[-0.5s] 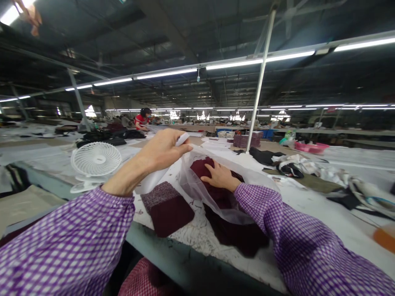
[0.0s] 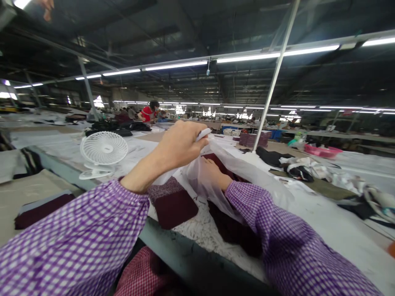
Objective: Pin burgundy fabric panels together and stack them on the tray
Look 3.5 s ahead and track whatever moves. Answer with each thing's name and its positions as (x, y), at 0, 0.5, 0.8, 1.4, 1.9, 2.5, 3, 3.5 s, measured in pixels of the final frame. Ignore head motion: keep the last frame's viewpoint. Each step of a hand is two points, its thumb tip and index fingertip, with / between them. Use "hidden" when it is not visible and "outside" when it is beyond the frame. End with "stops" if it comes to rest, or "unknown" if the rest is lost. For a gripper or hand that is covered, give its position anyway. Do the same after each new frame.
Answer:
translucent white plastic bag: (225, 173) (222, 175) (213, 174) (215, 164) (207, 160) (216, 167) (226, 169) (224, 168)
stack of burgundy fabric panels: (219, 177) (218, 178) (218, 178) (215, 165) (209, 168) (212, 171) (224, 173) (224, 173)
stack of burgundy fabric panels: (236, 229) (236, 229) (236, 229) (236, 229) (237, 218) (250, 231) (269, 245) (312, 237)
left hand: (207, 140)/(202, 148) (207, 142)/(204, 148) (201, 133)/(201, 139) (204, 140)/(204, 144) (202, 129)/(202, 133) (201, 136)/(199, 142) (207, 154)/(210, 147) (214, 155)/(204, 160)

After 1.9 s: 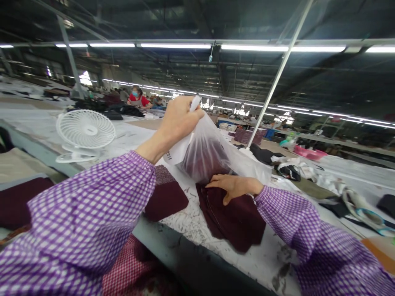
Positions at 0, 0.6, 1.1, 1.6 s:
translucent white plastic bag: (204, 152) (213, 160) (224, 163) (221, 162)
stack of burgundy fabric panels: (206, 160) (208, 164) (222, 168) (222, 168)
stack of burgundy fabric panels: (231, 215) (243, 229) (266, 250) (332, 255)
left hand: (201, 116)/(201, 121) (199, 124)/(197, 131) (204, 145)/(208, 137) (212, 147)/(200, 151)
right hand: (226, 205)/(204, 187) (232, 213)/(213, 193) (242, 222)/(222, 204) (277, 209)/(244, 184)

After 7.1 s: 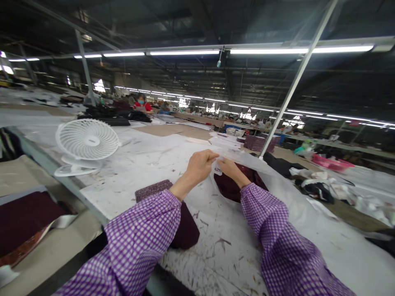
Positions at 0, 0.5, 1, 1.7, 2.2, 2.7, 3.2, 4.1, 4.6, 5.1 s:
translucent white plastic bag: (256, 181) (251, 176) (254, 183) (260, 194) stops
burgundy fabric panel: (185, 229) (185, 229) (185, 229) (166, 240) (163, 248) (211, 188) outside (218, 281) (221, 287) (226, 288)
left hand: (213, 159)/(221, 157) (217, 175)/(231, 175) (197, 176)/(207, 169) (161, 253)/(166, 243) (146, 237)/(148, 239) (169, 223)/(171, 225) (170, 218)/(172, 212) (200, 230)/(207, 229) stops

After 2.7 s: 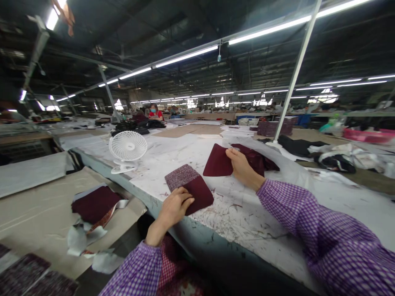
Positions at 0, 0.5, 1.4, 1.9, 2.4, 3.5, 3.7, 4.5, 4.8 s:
burgundy fabric panel: (218, 163) (196, 219) (232, 227) (234, 229) (237, 227) (233, 227) (234, 226) stops
left hand: (192, 195)/(194, 199) (192, 189)/(194, 189) (217, 201)/(223, 201) (217, 202)/(226, 202) (218, 202)/(225, 200) (217, 201)/(223, 198) (217, 202)/(223, 198) (218, 201)/(226, 201) (219, 203)/(225, 202)
right hand: (224, 154)/(224, 158) (207, 235)/(207, 240) (233, 195)/(227, 194) (231, 196)/(228, 200) (229, 195)/(223, 197) (229, 196)/(224, 192) (231, 197)/(226, 191) (238, 199)/(229, 201) (237, 193)/(229, 194)

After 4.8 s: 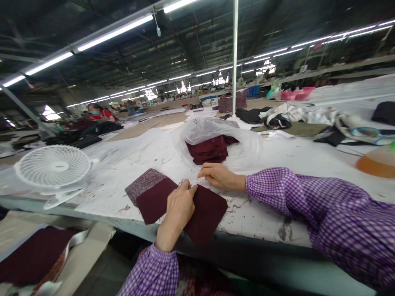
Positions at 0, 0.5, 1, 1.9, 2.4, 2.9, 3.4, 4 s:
translucent white plastic bag: (215, 142) (215, 142) (215, 142) (215, 142) (215, 142) (215, 142) (222, 129) (223, 130)
stack of burgundy fabric panels: (209, 149) (209, 149) (209, 149) (209, 149) (209, 149) (209, 149) (210, 133) (210, 132)
burgundy fabric panel: (205, 214) (205, 215) (204, 216) (203, 217) (203, 214) (214, 172) (221, 152) (238, 174)
left hand: (189, 193)/(197, 189) (184, 197)/(189, 199) (181, 203)/(185, 205) (168, 213)/(174, 209) (176, 214)/(181, 205) (173, 215)/(177, 208) (165, 215)/(168, 210) (166, 201)/(171, 204)
right hand: (205, 177)/(198, 180) (203, 186)/(195, 189) (205, 190)/(187, 198) (196, 196)/(177, 205) (193, 197)/(187, 193) (214, 162)/(206, 156) (220, 149)/(221, 145) (233, 159)/(232, 162)

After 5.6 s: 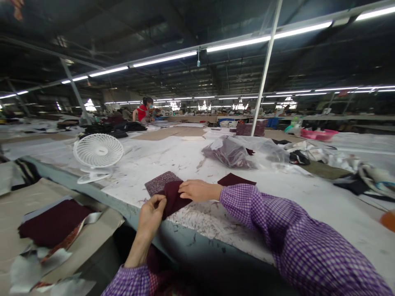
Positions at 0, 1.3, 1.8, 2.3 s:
burgundy fabric panel: (175, 197) (193, 220) (199, 217) (211, 225)
left hand: (165, 198)/(165, 200) (184, 201)/(183, 198) (191, 194)/(185, 186) (202, 199)/(207, 197)
right hand: (183, 196)/(178, 197) (205, 204)/(200, 191) (207, 206)/(197, 192) (218, 203)/(213, 201)

